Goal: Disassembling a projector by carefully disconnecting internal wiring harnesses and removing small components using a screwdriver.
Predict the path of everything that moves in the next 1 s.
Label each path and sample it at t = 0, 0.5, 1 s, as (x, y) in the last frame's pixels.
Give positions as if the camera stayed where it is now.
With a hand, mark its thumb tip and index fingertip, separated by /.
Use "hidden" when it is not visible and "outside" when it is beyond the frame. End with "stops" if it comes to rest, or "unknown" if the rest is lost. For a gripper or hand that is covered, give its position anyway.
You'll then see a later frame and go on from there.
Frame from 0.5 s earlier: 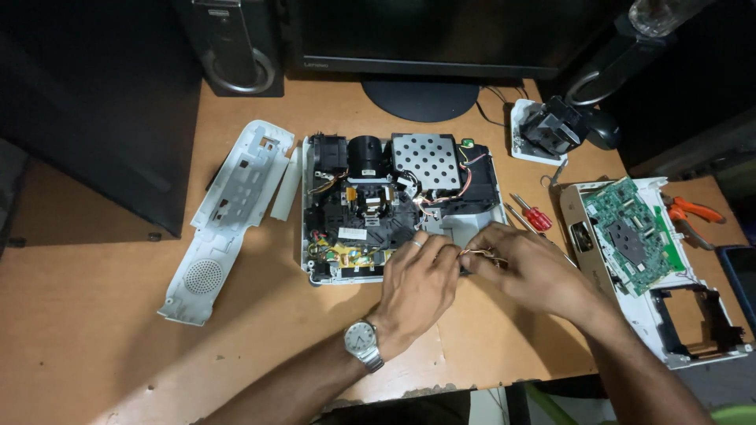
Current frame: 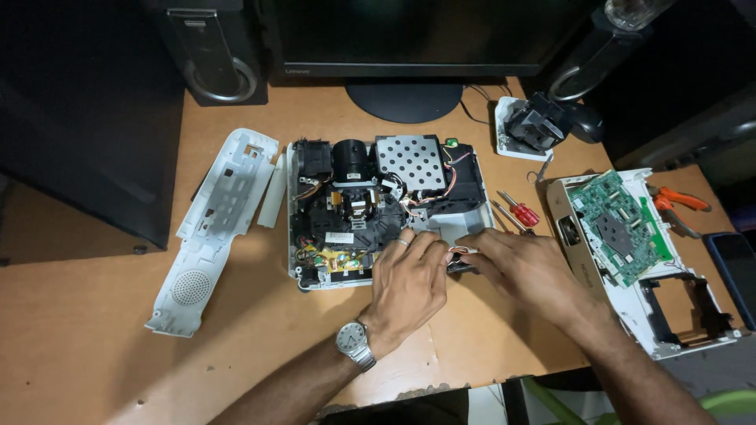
right hand: (467, 259)/(466, 250) (475, 252)/(471, 246) (464, 247)/(472, 268)

